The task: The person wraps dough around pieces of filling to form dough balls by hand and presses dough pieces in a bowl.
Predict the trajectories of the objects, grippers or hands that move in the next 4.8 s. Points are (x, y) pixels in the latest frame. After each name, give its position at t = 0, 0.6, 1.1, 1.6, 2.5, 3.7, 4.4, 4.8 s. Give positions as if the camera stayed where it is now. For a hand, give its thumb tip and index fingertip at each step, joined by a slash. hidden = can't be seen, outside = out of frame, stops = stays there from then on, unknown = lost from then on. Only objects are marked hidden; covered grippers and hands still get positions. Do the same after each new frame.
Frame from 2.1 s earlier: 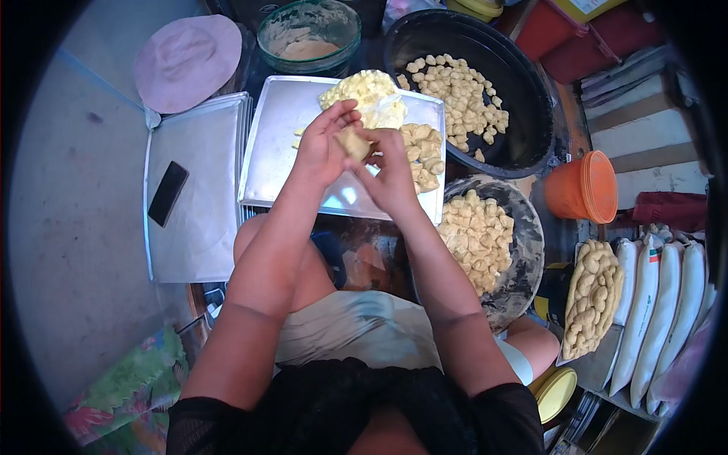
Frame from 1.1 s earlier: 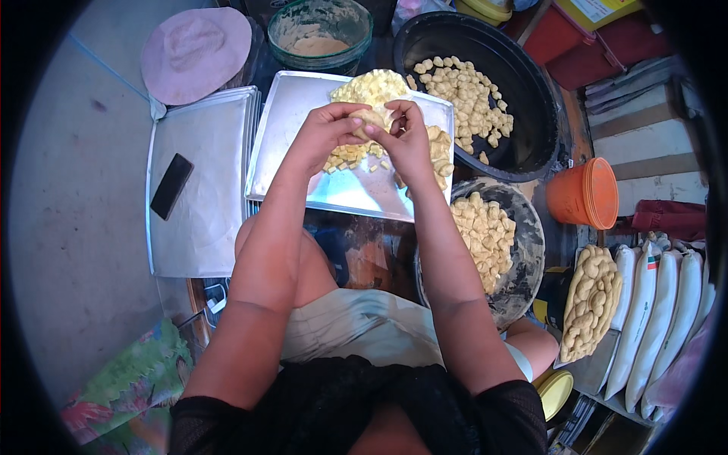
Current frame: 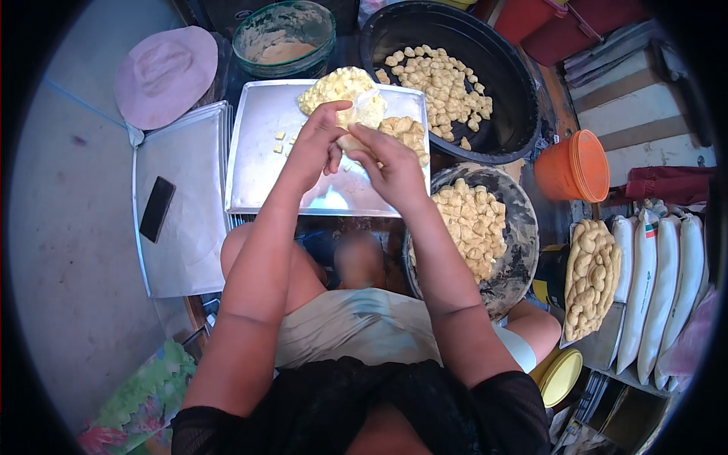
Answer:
dough piece: hidden (384, 159) (353, 142) (326, 132) (346, 145) hidden hidden hidden
dough piece: hidden hidden hidden hidden hidden (305, 108) (325, 113) (333, 130)
left hand: (339, 119)/(350, 116) (337, 119)/(338, 121) (354, 116)/(363, 120) (323, 116)/(332, 108) (350, 133)/(357, 115) (296, 113)/(305, 92) (319, 115)/(327, 97) (337, 126)/(339, 98)
right hand: (353, 157)/(359, 119) (387, 160)/(381, 142) (387, 133)/(392, 121) (362, 162)/(366, 156) (346, 164)/(348, 141) (381, 152)/(372, 140) (333, 130)/(340, 117) (334, 148)/(342, 107)

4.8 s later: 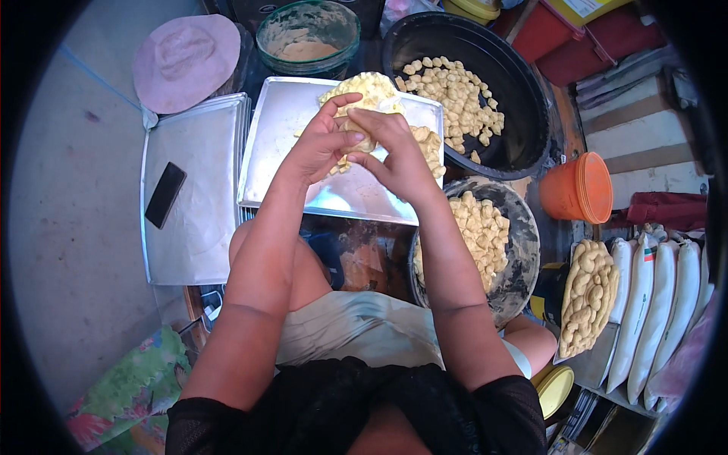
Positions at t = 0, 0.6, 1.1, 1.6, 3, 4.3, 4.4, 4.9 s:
dough piece: hidden (389, 169) (324, 116) (337, 119) (372, 154) hidden hidden hidden
dough piece: hidden hidden hidden hidden hidden (350, 125) (357, 127) (371, 129)
pale yellow filling cube: hidden hidden (358, 152) (375, 128) hidden hidden hidden hidden
left hand: (360, 130)/(363, 102) (333, 106)/(340, 105) (330, 111)/(330, 102) (331, 116)/(336, 107) (372, 126)/(372, 127) (347, 123)/(348, 114) (349, 119)/(351, 115) (367, 122)/(374, 119)
right hand: (356, 151)/(368, 112) (397, 175)/(392, 156) (353, 153)/(360, 142) (369, 138)/(370, 125) (359, 167)/(362, 132) (361, 173)/(365, 163) (364, 163)/(368, 156) (371, 143)/(379, 130)

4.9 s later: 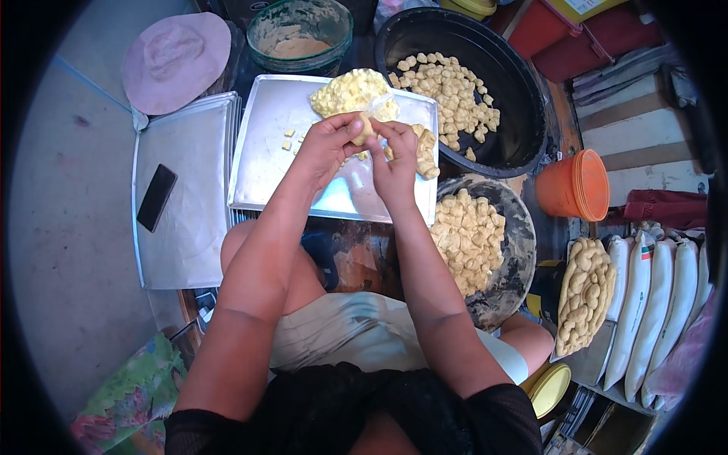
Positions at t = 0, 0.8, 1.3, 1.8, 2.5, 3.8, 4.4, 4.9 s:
dough piece: (413, 179) (413, 179) (331, 110) (322, 119) (339, 127) hidden hidden hidden
dough piece: hidden hidden hidden hidden hidden (395, 143) (381, 164) (343, 125)
left hand: (359, 122)/(366, 118) (345, 108)/(357, 116) (338, 108)/(339, 105) (318, 115)/(329, 106) (342, 123)/(343, 112) (355, 117)/(352, 117) (376, 170)/(373, 156) (338, 118)/(342, 113)
right hand: (364, 142)/(372, 130) (419, 168)/(426, 144) (358, 159)/(368, 144) (333, 181)/(336, 176) (375, 143)/(378, 135) (405, 152)/(395, 133) (391, 159)/(386, 152) (362, 164)/(366, 158)

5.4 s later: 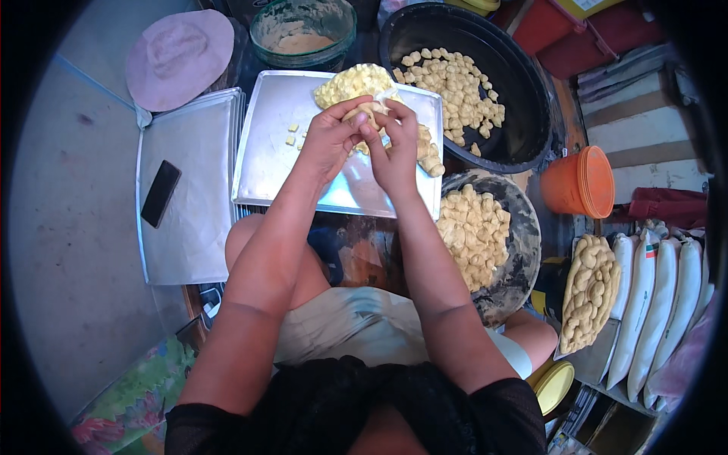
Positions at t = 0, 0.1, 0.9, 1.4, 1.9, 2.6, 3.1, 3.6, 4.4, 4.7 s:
dough piece: hidden hidden (394, 150) (377, 148) (248, 96) (313, 104) (385, 104) (477, 117) hidden hidden
dough piece: hidden hidden hidden hidden (393, 170) hidden hidden (387, 165) (308, 107) (328, 110)
pale yellow filling cube: hidden hidden hidden hidden hidden hidden hidden hidden (337, 164) (375, 114)
left hand: (360, 116)/(367, 102) (366, 119)/(375, 104) (341, 92)/(352, 100) (381, 148)/(379, 136) (242, 92)/(240, 87) (308, 98)/(313, 83) (345, 106)/(352, 92) (297, 75)/(320, 72) (313, 103)/(319, 95) (335, 113)/(340, 96)
right hand: (361, 129)/(368, 115) (359, 136)/(363, 123) (407, 158)/(398, 134) (376, 172)/(383, 152) (400, 168)/(395, 161) (353, 117)/(360, 100) (332, 132)/(333, 115) (473, 115)/(500, 100) (336, 169)/(343, 162) (374, 124)/(379, 118)

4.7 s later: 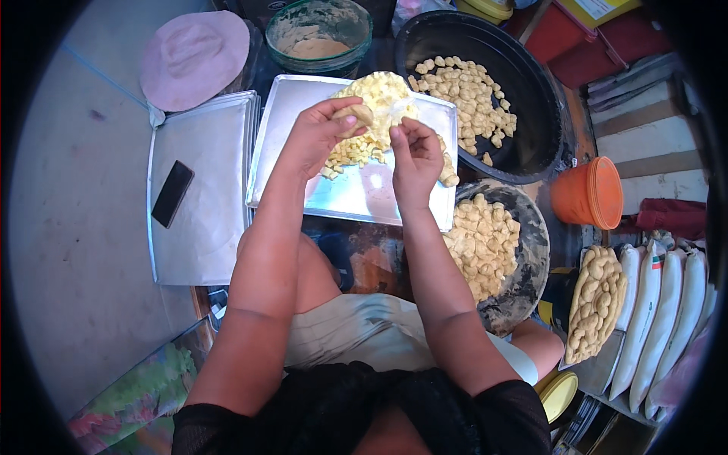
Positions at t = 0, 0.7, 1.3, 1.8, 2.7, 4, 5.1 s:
dough piece: (354, 117) (393, 157) hidden hidden hidden hidden hidden
dough piece: hidden hidden (429, 155) (389, 123) (330, 107) (454, 156) hidden
left hand: (356, 119)/(361, 102) (341, 89)/(357, 72) (375, 108)/(378, 112) (392, 115)/(390, 106) (328, 98)/(333, 85) (376, 95)/(384, 88) (384, 115)/(386, 105)
right hand: (394, 132)/(399, 125) (371, 170)/(377, 169) (431, 168)/(429, 147) (394, 135)/(401, 115) (392, 179)/(394, 172) (458, 156)/(471, 145) (400, 156)/(404, 147)

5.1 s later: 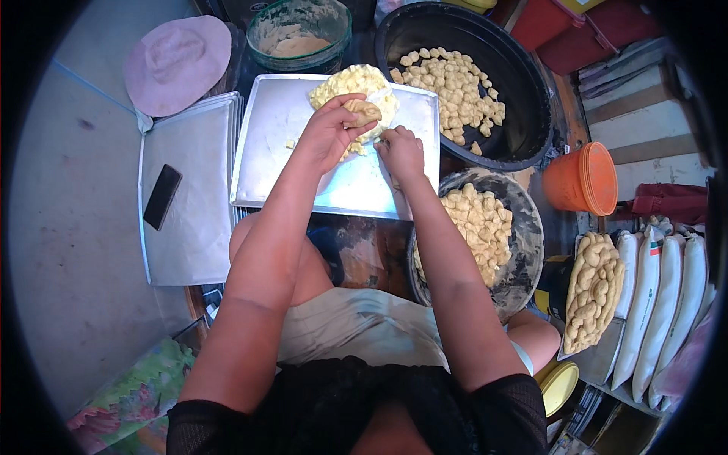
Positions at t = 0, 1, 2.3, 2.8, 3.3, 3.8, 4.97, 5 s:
dough piece: (362, 114) (382, 156) hidden hidden hidden hidden hidden hidden
dough piece: hidden hidden (261, 92) (302, 92) (336, 114) (367, 127) hidden hidden
left hand: (357, 108)/(360, 97) (358, 94)/(360, 81) (264, 95)/(259, 74) (309, 99)/(306, 80) (344, 124)/(339, 103) (371, 123)/(384, 112) (385, 143)/(384, 132) (385, 149)/(385, 134)
right hand: (380, 148)/(385, 139) (367, 164)/(392, 135) (291, 143)/(283, 138) (365, 173)/(369, 165) (370, 179)/(371, 173) (379, 128)/(385, 113) (407, 152)/(409, 144) (407, 143)/(407, 141)

